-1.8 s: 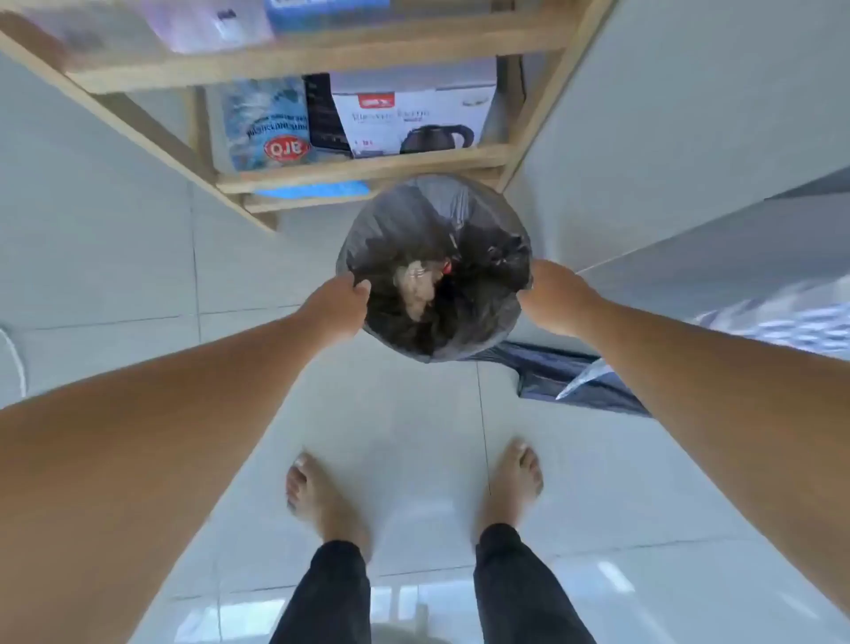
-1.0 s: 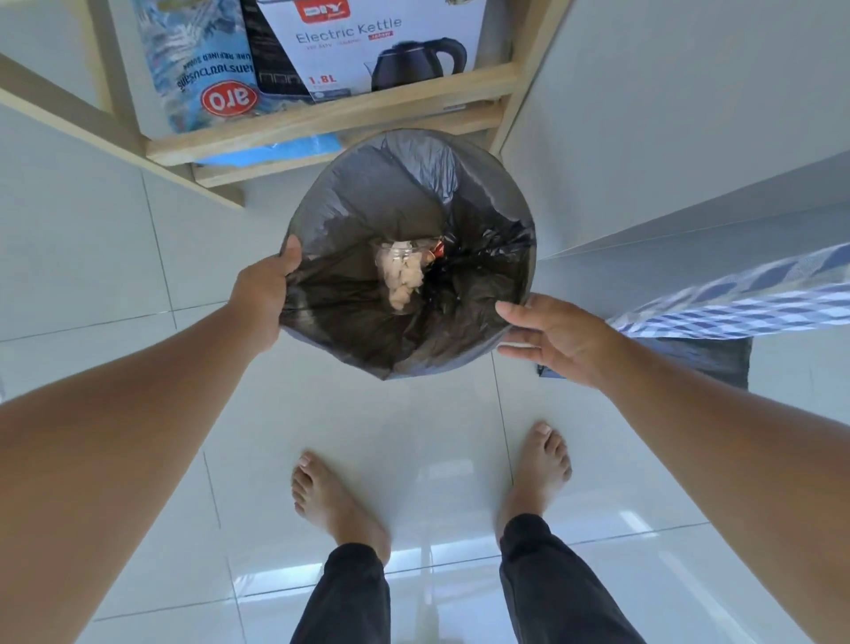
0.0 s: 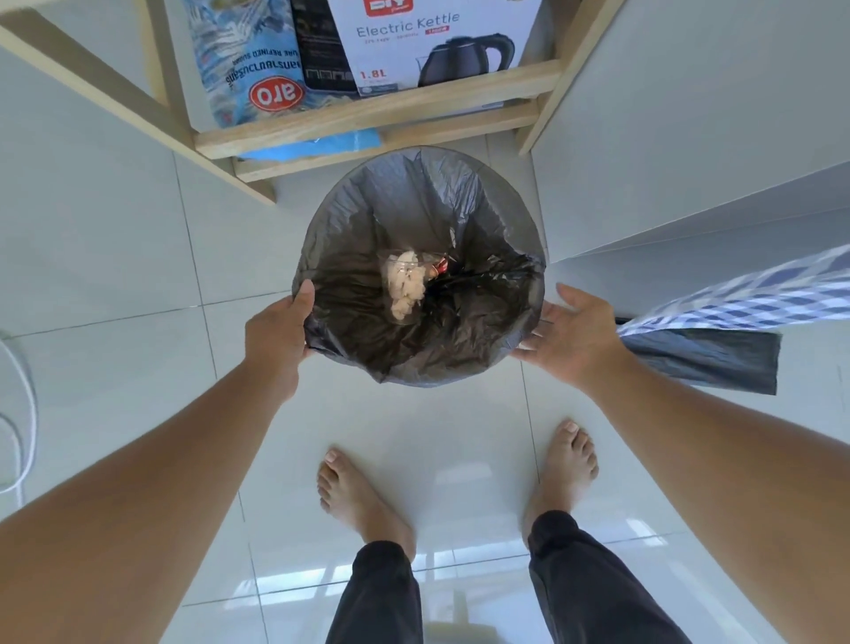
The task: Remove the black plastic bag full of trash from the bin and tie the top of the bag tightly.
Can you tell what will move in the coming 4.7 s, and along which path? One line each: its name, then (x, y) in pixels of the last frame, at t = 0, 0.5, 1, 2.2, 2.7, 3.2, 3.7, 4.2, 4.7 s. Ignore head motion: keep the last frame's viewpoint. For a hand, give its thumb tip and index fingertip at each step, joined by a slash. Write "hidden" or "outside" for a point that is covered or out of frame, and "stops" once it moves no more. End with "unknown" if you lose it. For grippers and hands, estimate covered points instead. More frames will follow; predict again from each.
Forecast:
black plastic bag with trash: (420, 268) (430, 288) (425, 315) (428, 326) (447, 341) (479, 313) (469, 335) (494, 333) (495, 327)
white round trash bin: (420, 271) (469, 420) stops
left hand: (317, 283)/(321, 302) (336, 348)/(323, 360) (364, 361)/(356, 351) (321, 371)/(304, 403) (213, 268)/(235, 267) (362, 186)/(381, 172) (455, 234)/(444, 215) (413, 228)/(458, 236) (460, 248)/(475, 249)
right hand: (549, 292)/(520, 304) (545, 285)/(550, 295) (545, 308)/(535, 325) (617, 240)/(614, 249) (709, 150)/(705, 156) (589, 178)/(576, 129) (507, 254)/(501, 226) (517, 257)/(528, 226) (511, 258)/(532, 224)

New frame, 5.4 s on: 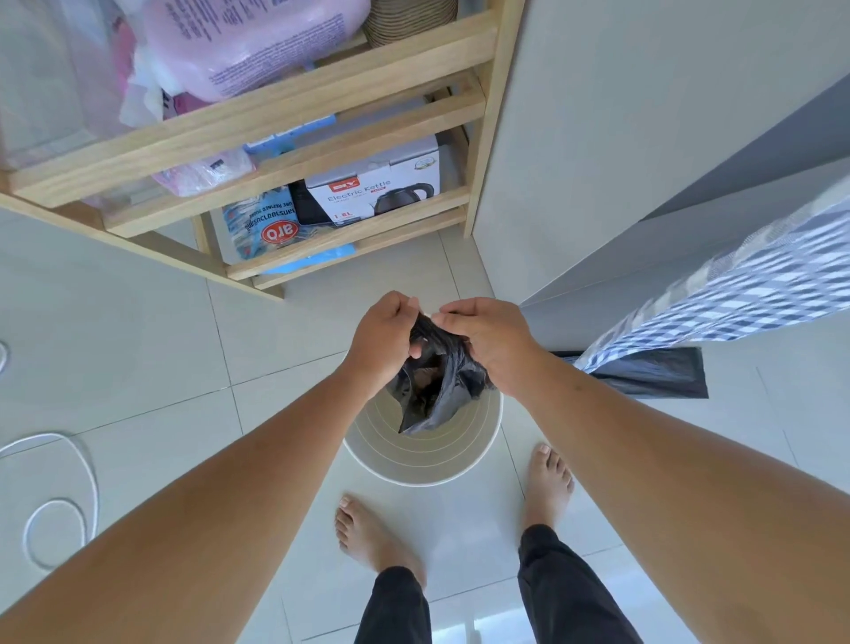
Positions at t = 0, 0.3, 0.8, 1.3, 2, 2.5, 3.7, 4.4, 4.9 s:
black plastic bag with trash: (437, 378) (433, 394) (435, 390) (429, 386) (402, 376) (423, 390) (435, 400) (437, 405) (429, 401)
left hand: (412, 298)/(415, 319) (405, 327)/(414, 321) (412, 345)/(428, 354) (400, 356)/(388, 375) (316, 329)/(320, 330) (396, 324)/(399, 332) (426, 333)/(429, 350) (426, 382)/(438, 376) (428, 370)/(425, 363)
right hand: (431, 323)/(436, 314) (443, 336)/(424, 337) (460, 354)/(440, 349) (473, 339)/(461, 342) (495, 356)/(504, 371) (457, 348)/(454, 338) (437, 370)/(444, 351) (459, 365)/(455, 376) (446, 367)/(431, 367)

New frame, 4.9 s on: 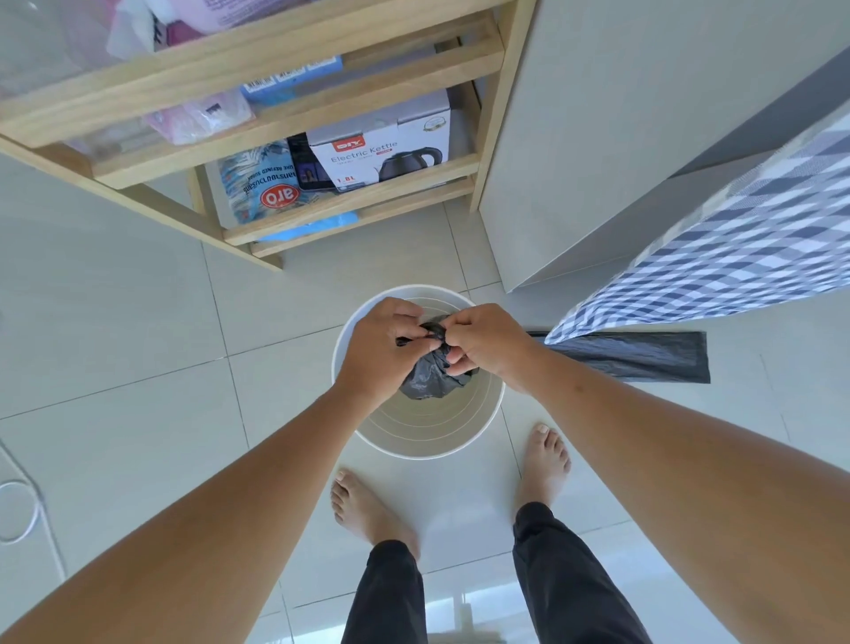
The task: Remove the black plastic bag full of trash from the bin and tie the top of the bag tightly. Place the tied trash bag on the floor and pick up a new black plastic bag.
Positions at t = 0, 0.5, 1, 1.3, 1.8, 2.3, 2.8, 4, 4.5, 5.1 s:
black plastic bag with trash: (433, 369) (424, 347) (457, 335) (491, 203) (471, 247) (474, 282) (479, 239) stops
empty black plastic bag: (627, 357) (627, 357) (627, 357) (627, 357) (627, 357) (627, 357) (627, 357) (664, 400) (831, 479) outside
left hand: (432, 340)/(429, 333) (403, 326)/(396, 334) (434, 301)/(433, 281) (461, 178)/(447, 182) (443, 239)/(443, 244) (437, 280)/(441, 280) (511, 314)/(507, 328) (558, 364)/(548, 360) (642, 425)/(626, 403) (573, 364)/(568, 333)
right hand: (451, 337)/(435, 336) (469, 351)/(465, 330) (476, 275)/(489, 290) (518, 161)/(519, 175) (497, 241)/(493, 250) (485, 275)/(492, 289) (587, 377)/(575, 379) (670, 418)/(660, 417) (661, 454)/(665, 404) (597, 401)/(598, 398)

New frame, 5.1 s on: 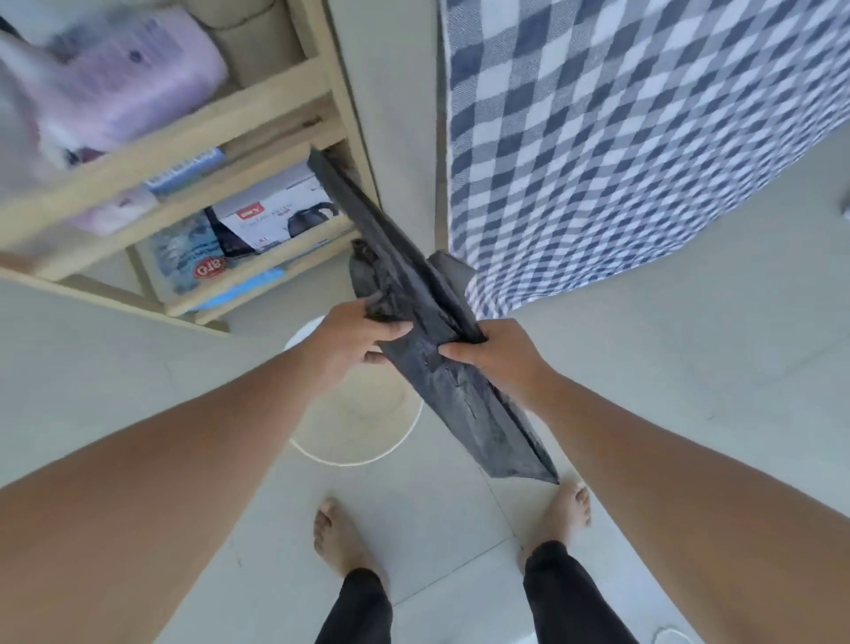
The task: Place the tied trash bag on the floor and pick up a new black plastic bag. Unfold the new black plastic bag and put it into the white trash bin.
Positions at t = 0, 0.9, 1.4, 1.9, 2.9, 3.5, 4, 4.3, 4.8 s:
white round trash bin: (356, 401) (356, 401) (356, 401) (356, 401) (356, 401) (340, 385) (401, 378) (465, 362) (531, 374)
empty black plastic bag: (436, 343) (268, 288) (288, 313) (310, 333) (315, 361) (321, 380) (389, 370) (457, 353) (523, 369)
left hand: (416, 327)/(413, 307) (207, 277)/(223, 283) (262, 294)/(271, 313) (267, 422)/(262, 417) (281, 375)/(272, 349) (258, 394)/(266, 388) (333, 384)/(341, 377) (406, 355)/(413, 352) (467, 371)/(472, 370)
right hand: (443, 352)/(452, 352) (239, 297)/(239, 285) (296, 315)/(304, 314) (327, 292)/(333, 299) (314, 358)/(304, 358) (394, 364)/(394, 372) (455, 360)/(457, 364) (525, 357)/(524, 359) (599, 374)/(595, 371)

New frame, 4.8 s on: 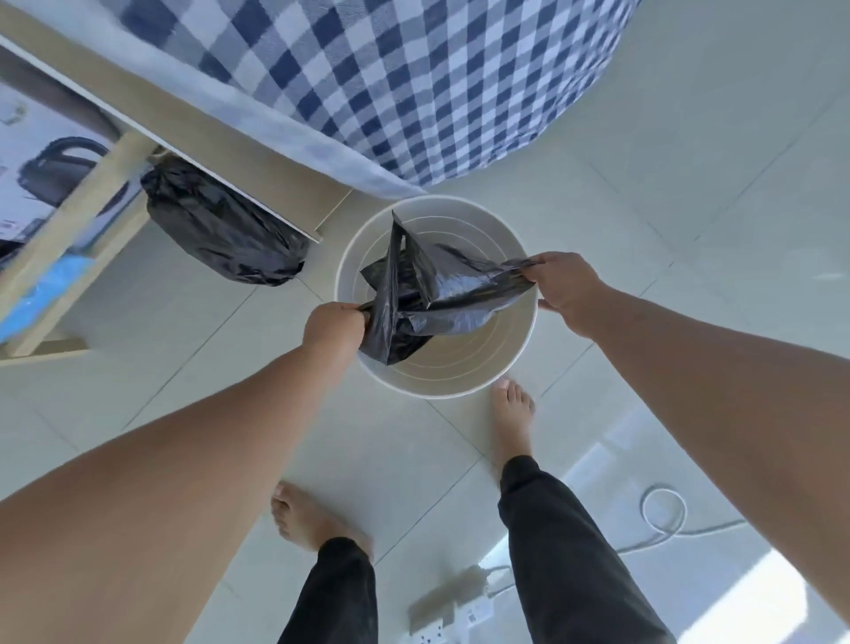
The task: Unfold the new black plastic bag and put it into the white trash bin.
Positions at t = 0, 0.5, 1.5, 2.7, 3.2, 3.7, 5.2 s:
white round trash bin: (436, 299) (442, 318) stops
empty black plastic bag: (432, 292) (473, 246) (422, 311) (444, 253) (440, 258) (434, 265) (450, 329)
left hand: (359, 316)/(368, 312) (352, 260)/(392, 236) (305, 278)/(312, 286) (340, 248)/(360, 259) (345, 239)/(354, 246) (342, 254)/(340, 280) (346, 304)/(355, 331)
right hand: (523, 273)/(515, 271) (623, 272)/(612, 244) (525, 306)/(552, 326) (542, 238)/(530, 229) (542, 249)/(527, 245) (523, 261)/(519, 261) (548, 328)/(545, 335)

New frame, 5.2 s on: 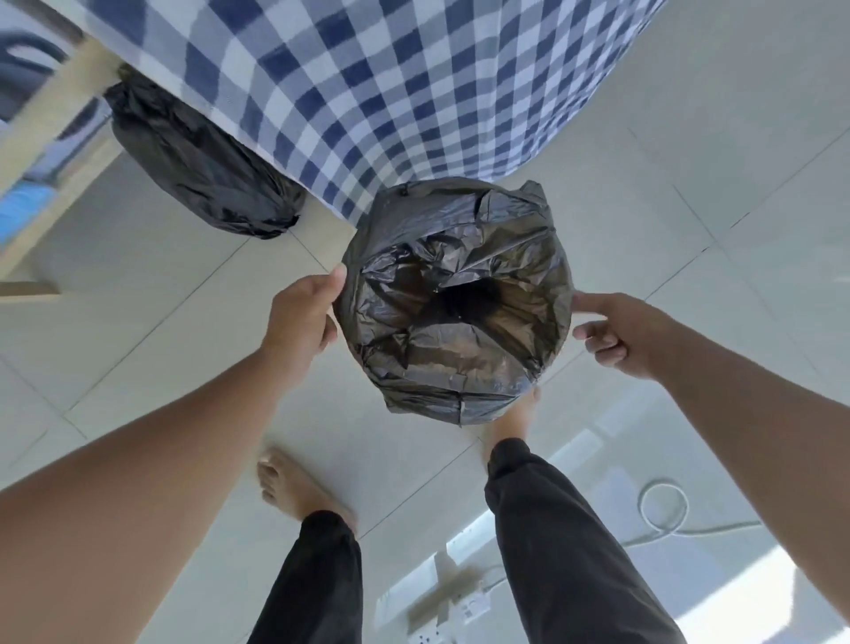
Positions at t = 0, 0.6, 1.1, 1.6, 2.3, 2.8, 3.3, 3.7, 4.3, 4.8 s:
white round trash bin: (456, 305) (456, 305) (456, 305) (456, 305) (456, 305) (456, 305) (451, 305) (435, 293) (398, 268) (394, 288)
empty black plastic bag: (456, 300) (452, 285) (445, 284) (445, 296) (447, 296) (451, 301) (453, 300) (436, 292) (395, 267) (391, 287)
left hand: (337, 261)/(347, 294) (353, 213)/(368, 228) (391, 170)/(391, 184) (323, 245)/(331, 274) (424, 304)/(421, 265) (425, 339)/(407, 285) (418, 375)/(404, 328) (381, 435)/(391, 398) (266, 283)/(286, 320) (280, 239)/(260, 277)
right hand: (568, 307)/(563, 314) (557, 195)/(540, 217) (520, 198)/(528, 205) (548, 198)/(536, 215) (460, 297)/(455, 272) (487, 330)/(489, 305) (544, 290)/(571, 277) (512, 318)/(519, 322) (483, 317)/(485, 309) (484, 306)/(490, 306)

